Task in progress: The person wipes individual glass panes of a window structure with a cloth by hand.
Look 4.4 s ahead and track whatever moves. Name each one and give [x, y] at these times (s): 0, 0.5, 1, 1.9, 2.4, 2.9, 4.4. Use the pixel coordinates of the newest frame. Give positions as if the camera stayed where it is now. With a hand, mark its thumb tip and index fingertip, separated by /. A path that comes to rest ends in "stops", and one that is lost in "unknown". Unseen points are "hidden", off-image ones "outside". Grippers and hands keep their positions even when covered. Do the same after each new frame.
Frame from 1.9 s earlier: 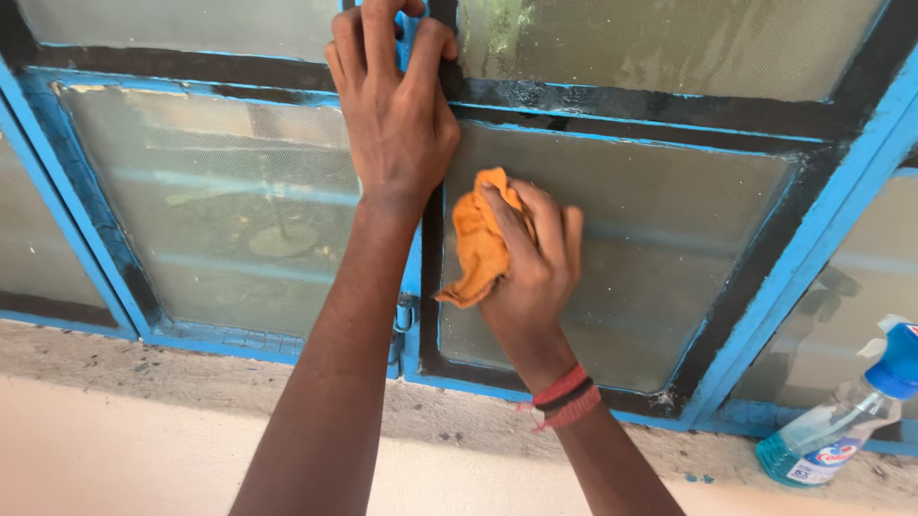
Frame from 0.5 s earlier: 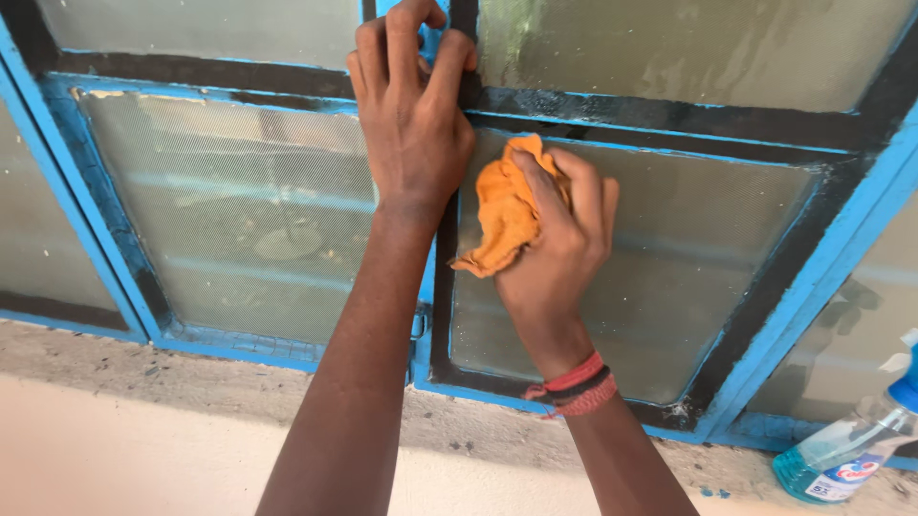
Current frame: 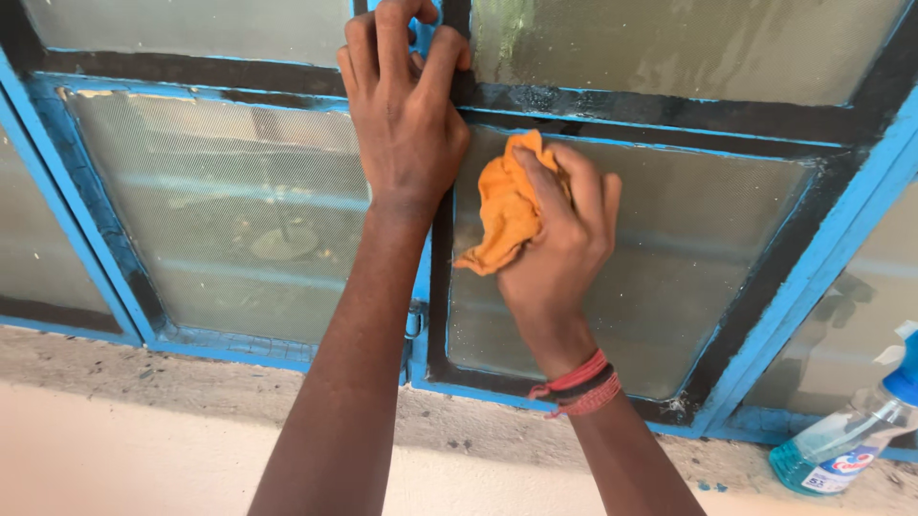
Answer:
orange cloth: [508, 204] [497, 211] [550, 202] [596, 204] [608, 223] [607, 237] [673, 236]
left hand: [424, 80]/[447, 66] [426, 75]/[447, 63] [426, 72]/[452, 66] [444, 94]/[452, 79] stops
right hand: [491, 211]/[521, 150] [483, 214]/[511, 157] [519, 206]/[565, 143] [565, 206]/[615, 144] [577, 222]/[625, 161] [563, 244]/[630, 184] [637, 235]/[702, 179]

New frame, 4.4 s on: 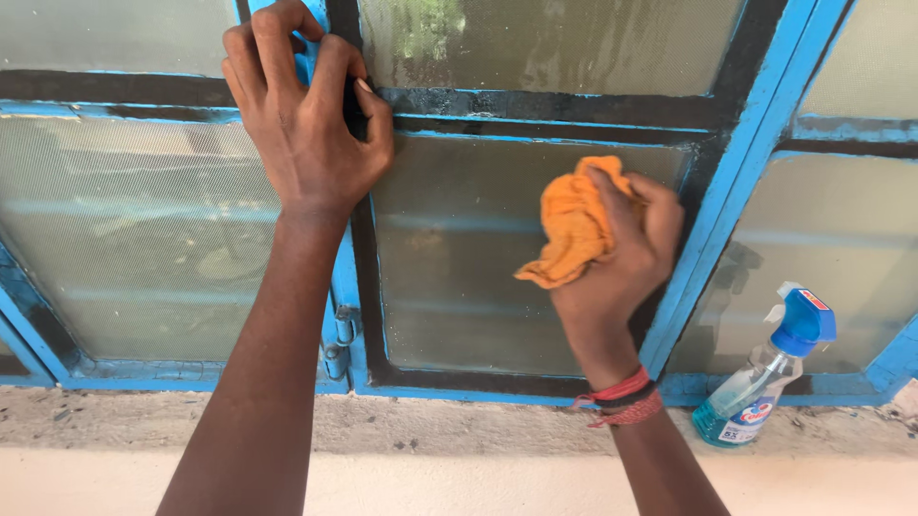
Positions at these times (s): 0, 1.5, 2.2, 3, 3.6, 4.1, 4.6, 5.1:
orange cloth: [575, 221] [612, 206] [619, 238] [625, 239] [588, 277] [579, 286] [559, 280] [528, 272]
right hand: [546, 222]/[593, 167] [580, 209]/[625, 158] [586, 238]/[637, 188] [594, 237]/[650, 189] [566, 273]/[609, 226] [560, 274]/[598, 230] [528, 287]/[572, 235] [513, 270]/[537, 220]

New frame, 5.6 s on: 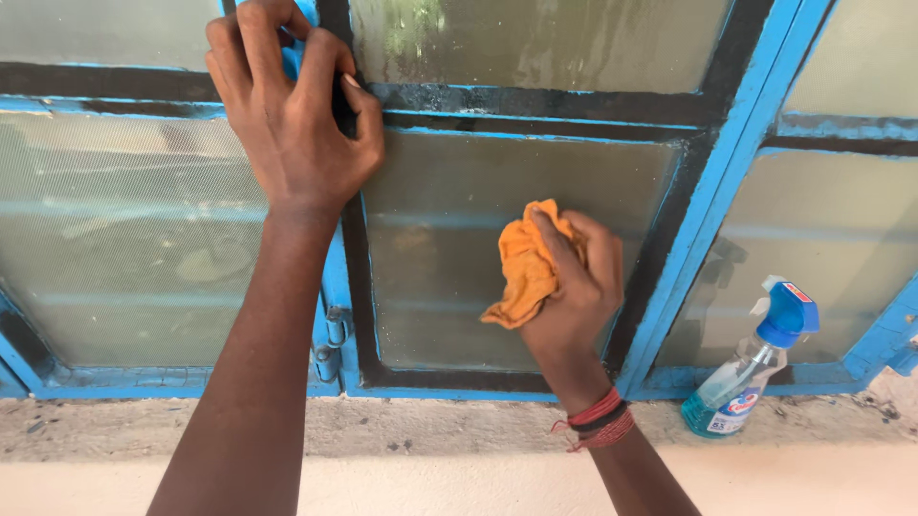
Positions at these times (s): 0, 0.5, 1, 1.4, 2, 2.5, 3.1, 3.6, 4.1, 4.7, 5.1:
orange cloth: [526, 264] [509, 258] [497, 255] [489, 256] [504, 217] [496, 222] [480, 255] [469, 258] [452, 254] [422, 259] [422, 252]
right hand: [512, 257]/[536, 208] [491, 259]/[517, 206] [480, 258]/[503, 203] [471, 257]/[496, 202] [484, 221]/[518, 161] [477, 225]/[502, 168] [461, 258]/[488, 201] [442, 257]/[474, 201] [425, 255]/[459, 193] [403, 256]/[421, 198] [401, 253]/[427, 195]

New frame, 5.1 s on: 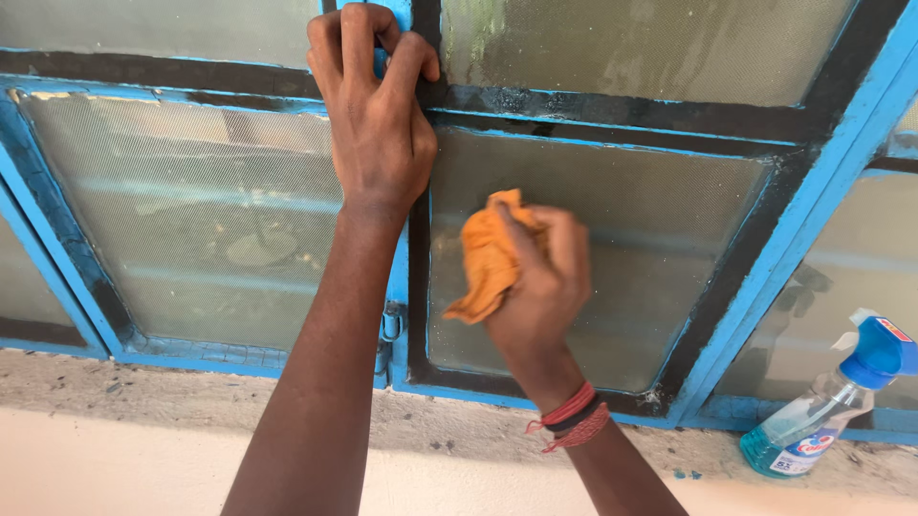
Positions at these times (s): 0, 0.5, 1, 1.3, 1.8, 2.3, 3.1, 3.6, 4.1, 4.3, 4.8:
orange cloth: [488, 255] [476, 257] [453, 261] [458, 227] [457, 226] [462, 218] [433, 220] [454, 213] [501, 205] [539, 230] [553, 232]
right hand: [465, 254]/[499, 199] [462, 252]/[484, 200] [447, 256]/[461, 203] [450, 224]/[468, 172] [446, 226]/[469, 173] [450, 217]/[474, 163] [417, 210]/[440, 157] [441, 212]/[463, 154] [484, 206]/[512, 150] [508, 235]/[554, 172] [524, 232]/[568, 173]

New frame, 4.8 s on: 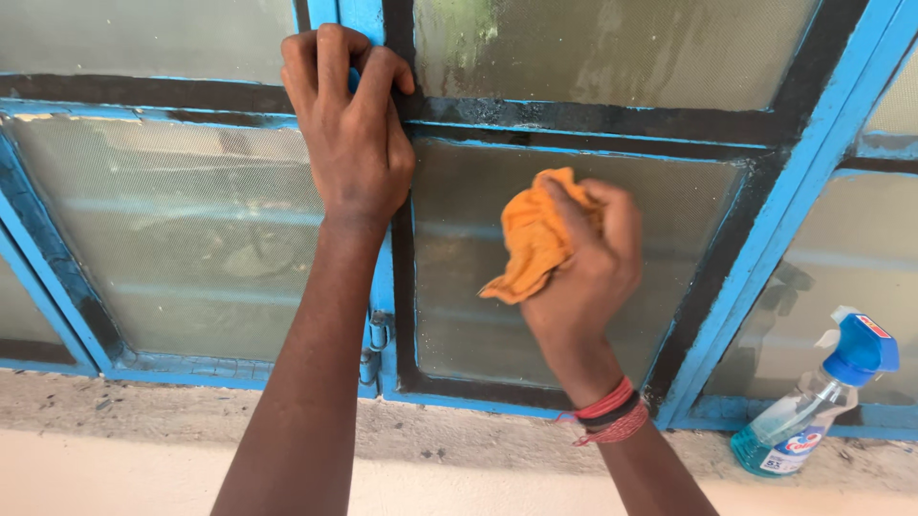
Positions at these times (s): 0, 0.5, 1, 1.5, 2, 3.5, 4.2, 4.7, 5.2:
orange cloth: [535, 235] [554, 243] [567, 244] [587, 242] [622, 251] [618, 248] [608, 250] [645, 272] [685, 288]
left hand: [382, 93]/[395, 95] [378, 94]/[394, 96] [375, 92]/[388, 91] [374, 97]/[388, 93] [381, 91]/[391, 86] [497, 217]/[503, 179] [566, 284]/[578, 243] [617, 298]/[634, 221] [663, 301]/[682, 246]
right hand: [507, 236]/[548, 177] [529, 242]/[569, 186] [542, 248]/[579, 189] [561, 244]/[599, 187] [594, 253]/[638, 200] [583, 254]/[659, 208] outside unknown

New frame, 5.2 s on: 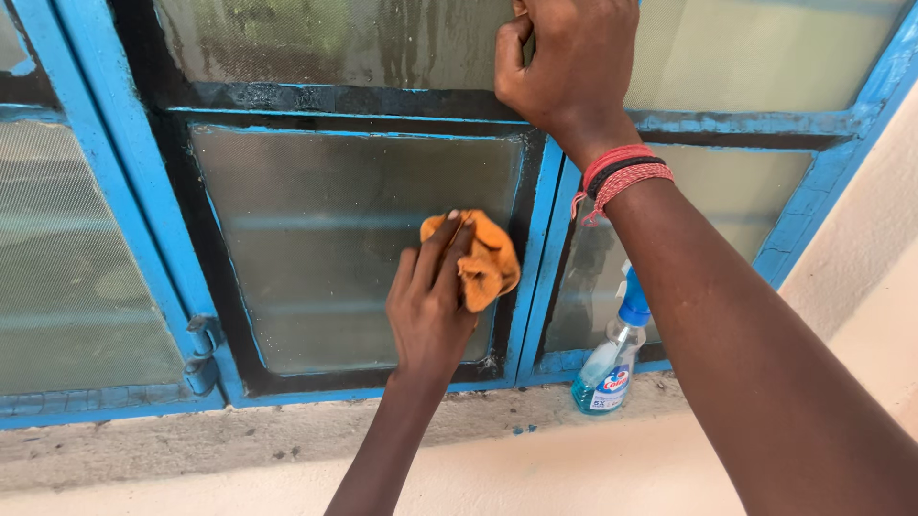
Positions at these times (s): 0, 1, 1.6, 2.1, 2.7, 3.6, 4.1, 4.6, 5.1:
orange cloth: [480, 257] [512, 238] [473, 252] [446, 247] [443, 231] [366, 208] [368, 204] [456, 203] [512, 191]
left hand: [470, 271]/[466, 220] [508, 241]/[506, 197] [475, 257]/[467, 213] [442, 247]/[435, 202] [443, 236]/[433, 185] [373, 227]/[344, 175] [375, 218]/[354, 167] [439, 223]/[435, 160] [496, 219]/[500, 156]
right hand: [534, 31]/[525, 24] [530, 32]/[525, 28] [536, 40]/[532, 33] [538, 43]/[539, 39] stops

